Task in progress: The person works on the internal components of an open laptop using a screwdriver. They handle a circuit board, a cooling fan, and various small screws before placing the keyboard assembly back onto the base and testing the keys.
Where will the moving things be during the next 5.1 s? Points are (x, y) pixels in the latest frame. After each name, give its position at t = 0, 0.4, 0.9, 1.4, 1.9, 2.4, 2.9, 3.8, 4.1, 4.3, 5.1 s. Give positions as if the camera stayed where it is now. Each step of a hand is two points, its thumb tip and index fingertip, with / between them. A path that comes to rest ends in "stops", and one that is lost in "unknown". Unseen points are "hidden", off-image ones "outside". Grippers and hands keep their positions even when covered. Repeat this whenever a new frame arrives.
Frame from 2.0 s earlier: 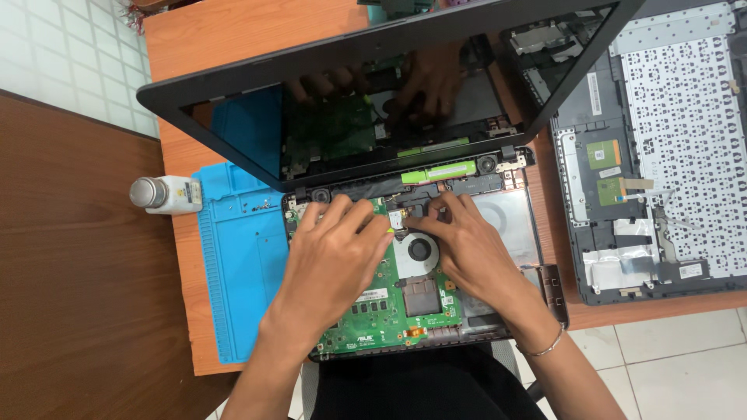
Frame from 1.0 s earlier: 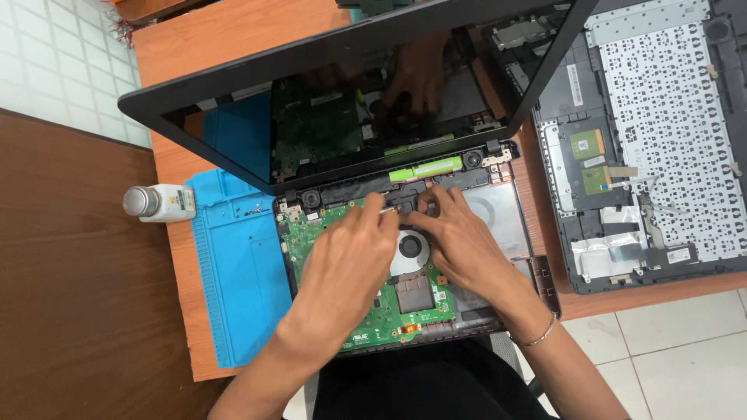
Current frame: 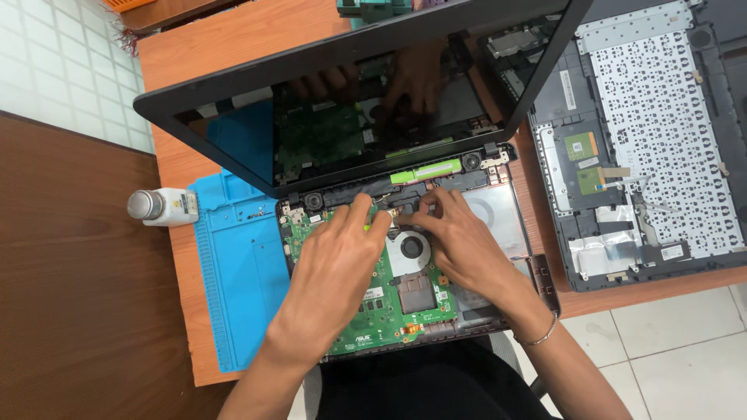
green-handled screwdriver: (368, 226) (368, 226) hidden hidden hidden hidden hidden (285, 256) (253, 287) (230, 305) (229, 285)
left hand: (354, 249)/(373, 223) (356, 248)/(372, 226) (372, 244)/(381, 228) (367, 239)/(371, 234) (381, 224)/(368, 231) (365, 237)/(371, 232) (370, 236)/(378, 225) (286, 261)/(277, 253) (247, 293)/(247, 292) (223, 310)/(224, 309) (226, 291)/(225, 289)
right hand: (442, 243)/(400, 218) (441, 233)/(407, 209) (449, 238)/(415, 212) (442, 232)/(414, 208) (443, 231)/(415, 209) (443, 231)/(415, 209) (444, 232)/(416, 209) (441, 247)/(402, 225) (424, 245)/(396, 231) (407, 247)/(386, 229) (308, 269)/(294, 247)

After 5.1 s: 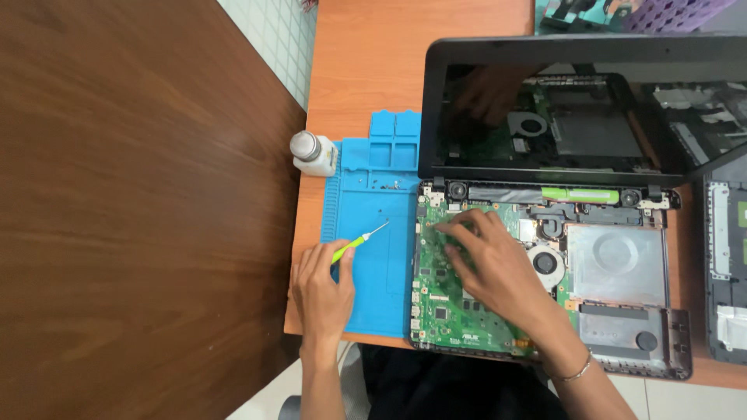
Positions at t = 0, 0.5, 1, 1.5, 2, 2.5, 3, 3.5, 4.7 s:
green-handled screwdriver: (354, 244) (354, 225) (361, 230) (358, 215) (362, 194) (358, 202) (366, 219) (380, 226) (380, 245)
tiny dark screw: (381, 211) (381, 211) (397, 214) (395, 197) (396, 174) hidden hidden hidden hidden
left hand: (351, 249)/(347, 246) (347, 233)/(345, 229) (354, 237)/(351, 235) (352, 223)/(350, 220) (358, 202)/(355, 198) (353, 212)/(349, 208) (367, 228)/(360, 229) (383, 233)/(370, 237) (468, 181)/(465, 183)
right hand: (448, 251)/(438, 227) (430, 237)/(424, 215) (426, 232)/(419, 207) (426, 223)/(420, 200) (414, 211)/(403, 173) (417, 211)/(401, 171) (416, 216)/(412, 187) (452, 226)/(444, 202) outside

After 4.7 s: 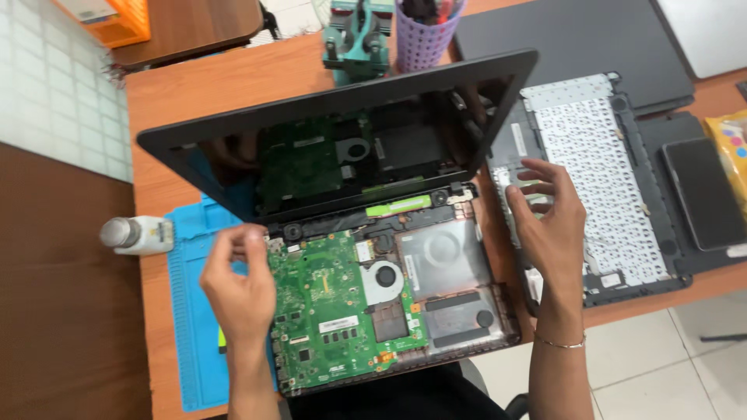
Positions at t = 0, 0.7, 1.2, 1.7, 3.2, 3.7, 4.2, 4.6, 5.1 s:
gold keyboard assembly: (584, 190) (533, 202) (524, 201) (537, 216) (388, 149) (290, 158) (307, 191) (371, 170) (356, 205)
left hand: (254, 231)/(259, 232) (490, 237)/(472, 201) (494, 236)/(476, 201) (494, 245)/(479, 204) (354, 280)/(337, 268) (278, 299)/(276, 292) (189, 369)/(172, 370) (190, 337)/(162, 349) (288, 305)/(274, 308)
right hand: (511, 188)/(525, 162) (640, 211)/(671, 186) (643, 200)/(670, 174) (662, 220)/(669, 196) (602, 233)/(628, 198) (522, 242)/(533, 216) (434, 220)/(437, 200) (474, 223)/(507, 177) (493, 225)/(507, 192)

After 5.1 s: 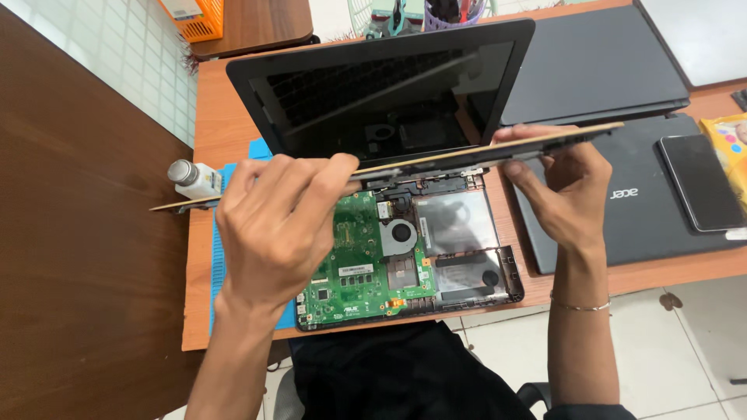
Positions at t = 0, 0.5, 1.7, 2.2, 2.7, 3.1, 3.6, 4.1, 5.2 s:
gold keyboard assembly: (391, 169) (435, 156) (397, 146) (395, 149) (389, 149) (399, 154) (403, 180) (403, 221) (404, 238)
left hand: (350, 176)/(346, 161) (293, 157)/(250, 114) (243, 163)/(248, 171) (247, 163)/(247, 167) (250, 154)/(247, 162) (259, 163)/(259, 174) (262, 203)/(260, 196) (267, 290)/(279, 251) (288, 319)/(299, 288)
right hand: (505, 163)/(518, 136) (524, 149)/(541, 136) (505, 126)/(518, 126) (500, 135)/(512, 122) (499, 141)/(511, 129) (503, 142)/(513, 133) (505, 166)/(515, 154) (498, 242)/(506, 211) (517, 230)/(512, 205)

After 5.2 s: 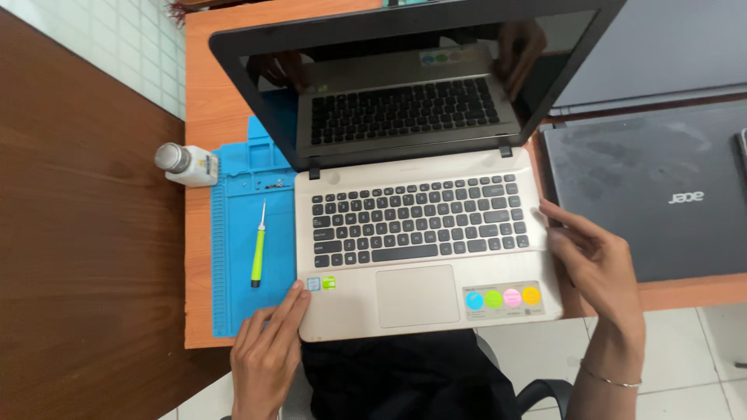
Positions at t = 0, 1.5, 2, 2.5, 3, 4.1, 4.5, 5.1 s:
left hand: (289, 323)/(301, 292) (286, 154)/(284, 135) (289, 159)/(286, 142) (289, 161)/(283, 144) (371, 336)/(361, 251) (365, 342)/(355, 269) (365, 337)/(353, 265) (370, 340)/(360, 270)
right hand: (552, 236)/(548, 206) (526, 132)/(534, 91) (516, 137)/(526, 108) (515, 134)/(523, 115) (520, 175)/(530, 146) (526, 167)/(529, 149) (529, 163)/(531, 149) (524, 167)/(531, 143)

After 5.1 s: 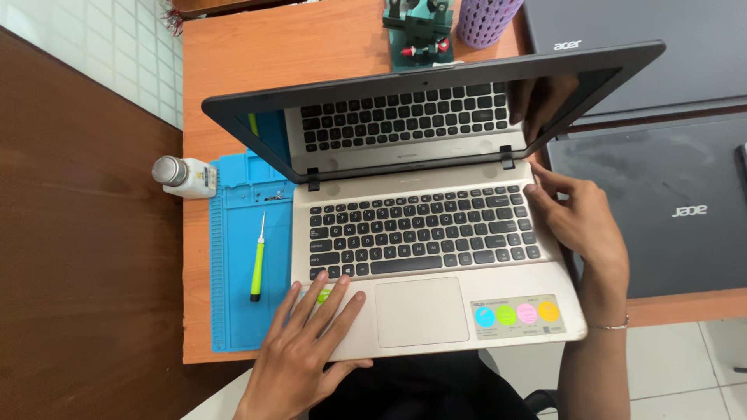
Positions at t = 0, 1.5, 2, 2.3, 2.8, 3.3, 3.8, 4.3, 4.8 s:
left hand: (372, 368)/(361, 297) (299, 194)/(289, 212) (299, 192)/(290, 220) (302, 191)/(289, 222) (304, 192)/(292, 212) (303, 190)/(297, 214) (301, 189)/(296, 213) stops
right hand: (528, 186)/(535, 160) (522, 186)/(533, 178) (525, 183)/(536, 167) (524, 184)/(535, 165) (523, 185)/(534, 164) (523, 174)/(533, 167) (494, 176)/(530, 174) stops

